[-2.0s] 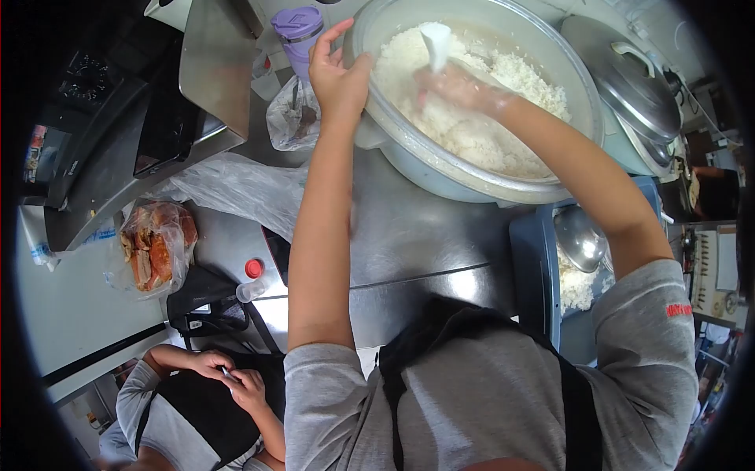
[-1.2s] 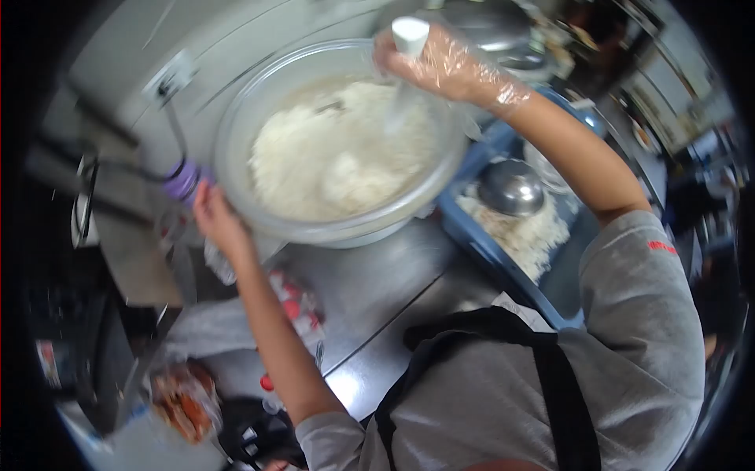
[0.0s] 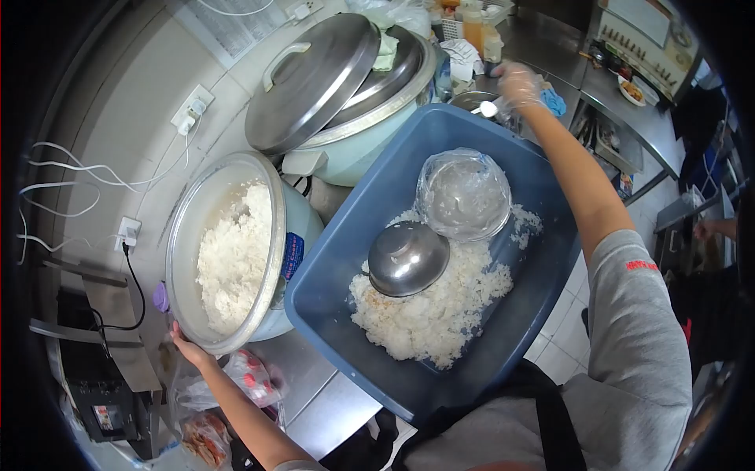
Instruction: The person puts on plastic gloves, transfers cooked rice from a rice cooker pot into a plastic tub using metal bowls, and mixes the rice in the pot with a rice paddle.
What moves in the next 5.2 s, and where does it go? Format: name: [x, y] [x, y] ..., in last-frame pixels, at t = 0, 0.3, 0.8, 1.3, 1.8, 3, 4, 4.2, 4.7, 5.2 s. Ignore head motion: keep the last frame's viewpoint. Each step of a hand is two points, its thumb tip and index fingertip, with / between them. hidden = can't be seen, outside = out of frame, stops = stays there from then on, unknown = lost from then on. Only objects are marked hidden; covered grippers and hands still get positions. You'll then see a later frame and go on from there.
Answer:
white plastic rice paddle: [486, 107] [491, 101] [477, 77] [254, 58] [183, 267] [177, 280] [185, 237] [193, 230] [200, 260] [153, 282]
left hand: [171, 332]/[177, 318] [171, 333]/[176, 318] [173, 332]/[176, 319] [175, 328]/[175, 320] [168, 326]/[164, 318] [176, 322]/[153, 318] [175, 309]/[161, 305] [175, 310]/[158, 307] [174, 311]/[157, 311] [168, 311]/[162, 306]
right hand: [497, 83]/[499, 80] [502, 83]/[507, 84] [487, 49]/[494, 42] outside [186, 280]/[201, 278] [181, 296]/[190, 291] [177, 245]/[187, 239] [189, 245]/[199, 238] [201, 280]/[215, 270] [156, 290]/[163, 291]

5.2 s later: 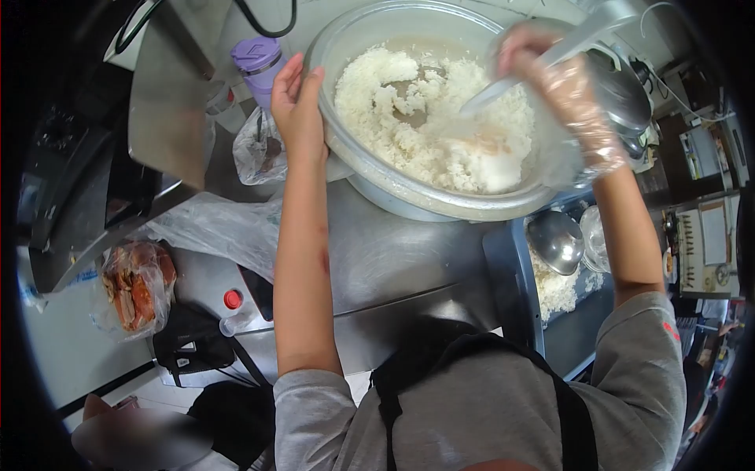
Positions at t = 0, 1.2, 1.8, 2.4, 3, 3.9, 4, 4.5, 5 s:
white plastic rice paddle: [543, 61] [489, 59] [456, 42] [481, 65] [537, 112] [477, 137] [457, 113] [430, 59] [401, 58]
left hand: [320, 69]/[300, 56] [317, 82]/[304, 59] [323, 82]/[309, 58] [310, 79]/[284, 60] [301, 77]/[286, 60] [306, 84]/[287, 64] [303, 85]/[280, 66] stops
right hand: [509, 59]/[501, 70] [463, 49]/[464, 59] [439, 57]/[441, 63] [458, 76]/[454, 93] [583, 120]/[564, 96] [491, 149]/[495, 142] [473, 121]/[481, 120] [455, 80]/[450, 74] [426, 67]/[429, 69]

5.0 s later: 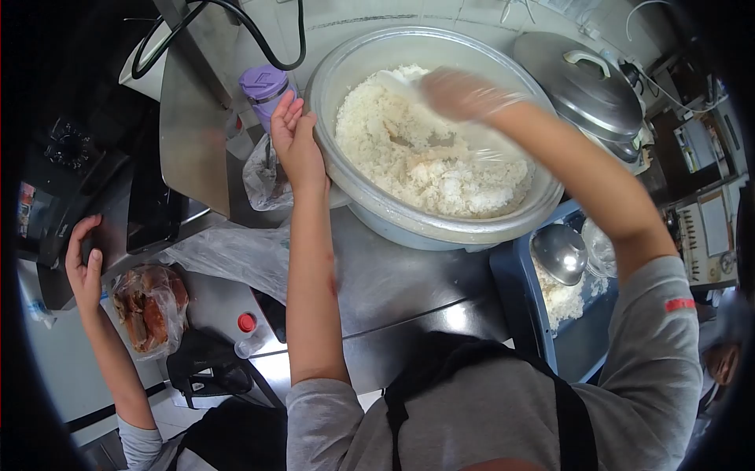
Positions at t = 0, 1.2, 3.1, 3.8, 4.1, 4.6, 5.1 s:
white plastic rice paddle: [403, 85] [432, 86] hidden [472, 156] [439, 134] [384, 102] [410, 89]
left hand: [309, 113]/[289, 93] [320, 120]/[304, 98] [314, 121]/[298, 102] [318, 106]/[307, 90] [317, 124]/[303, 105] [318, 116]/[308, 103] [321, 114]/[307, 91]
right hand: [427, 93]/[430, 94] [457, 98]/[454, 99] [415, 74]/[414, 74] [498, 149]/[501, 144] [430, 143]/[427, 140] [413, 116]/[413, 110] [441, 95]/[437, 94]

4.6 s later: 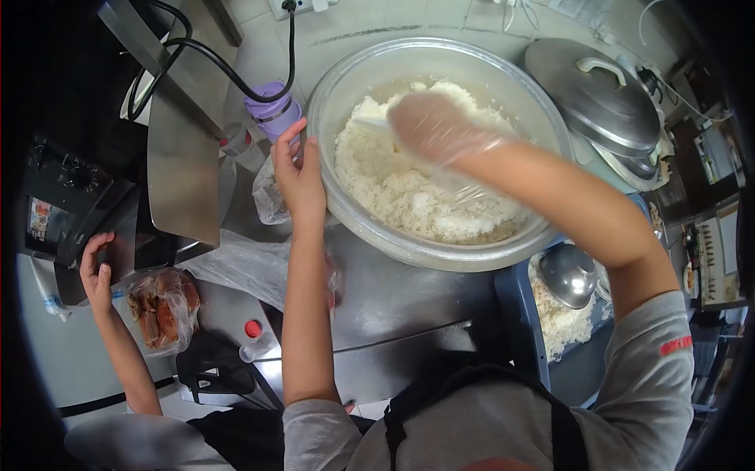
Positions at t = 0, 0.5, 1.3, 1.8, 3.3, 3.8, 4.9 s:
white plastic rice paddle: [380, 122] [408, 108] [392, 104] [400, 81] [453, 126] [378, 137] [381, 116]
right hand: [409, 138]/[410, 130] [439, 113]/[437, 112] [414, 78]/[425, 76] [405, 80]/[416, 70] [435, 87]/[433, 82] [409, 159]/[413, 157] [400, 100]/[410, 100]

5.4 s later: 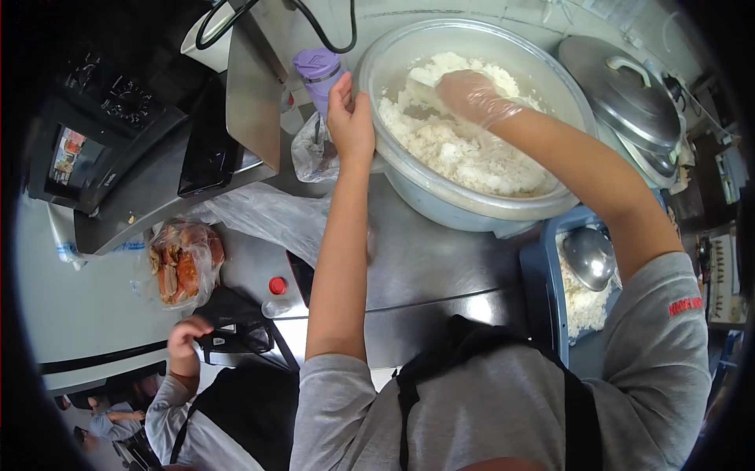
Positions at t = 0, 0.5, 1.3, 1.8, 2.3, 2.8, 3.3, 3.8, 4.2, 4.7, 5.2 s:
white plastic rice paddle: [429, 92] [437, 134] [430, 120] [416, 103] [424, 107] [410, 98] [433, 67] [450, 69] [448, 82] [423, 141] [462, 101]
left hand: [364, 93]/[352, 75] [363, 94]/[351, 76] [374, 116]/[351, 92] [372, 113]/[340, 90] [336, 102]/[324, 92] [338, 101]/[329, 86] [351, 96]/[336, 80] [364, 101]/[344, 80] [365, 99]/[347, 79] [360, 102]/[342, 84] [362, 99]/[341, 82]
right hand: [448, 96]/[456, 94] [471, 121]/[470, 121] [459, 113]/[472, 107] [437, 98]/[436, 97] [435, 96]/[443, 96] [407, 78]/[423, 81] [457, 43]/[448, 35] [476, 74]/[472, 68] [471, 90]/[461, 79] [457, 145]/[459, 139] [510, 96]/[512, 95]

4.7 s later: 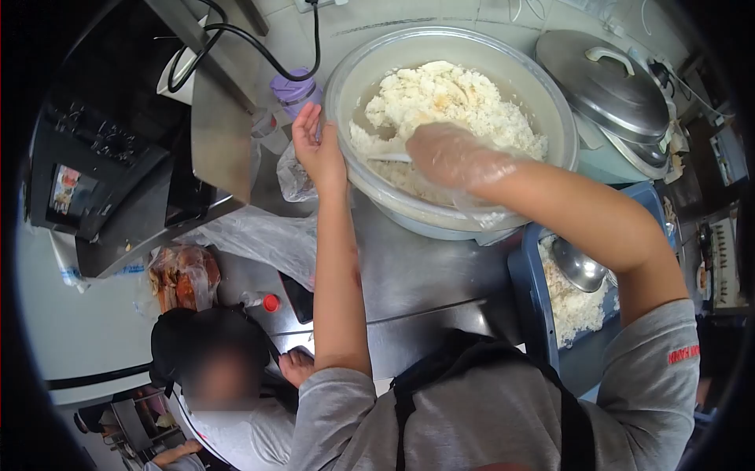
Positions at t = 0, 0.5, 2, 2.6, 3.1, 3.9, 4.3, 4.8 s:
white plastic rice paddle: [395, 157] [421, 115] [436, 124] [457, 166] [439, 141] [436, 138] [435, 137] [461, 125]
right hand: [428, 158]/[431, 151] [469, 105]/[473, 103] [489, 117]/[472, 98] [488, 182]/[486, 174] [472, 130]/[476, 120] [431, 155]/[435, 153] [468, 133]/[474, 125] [503, 128]/[489, 112]

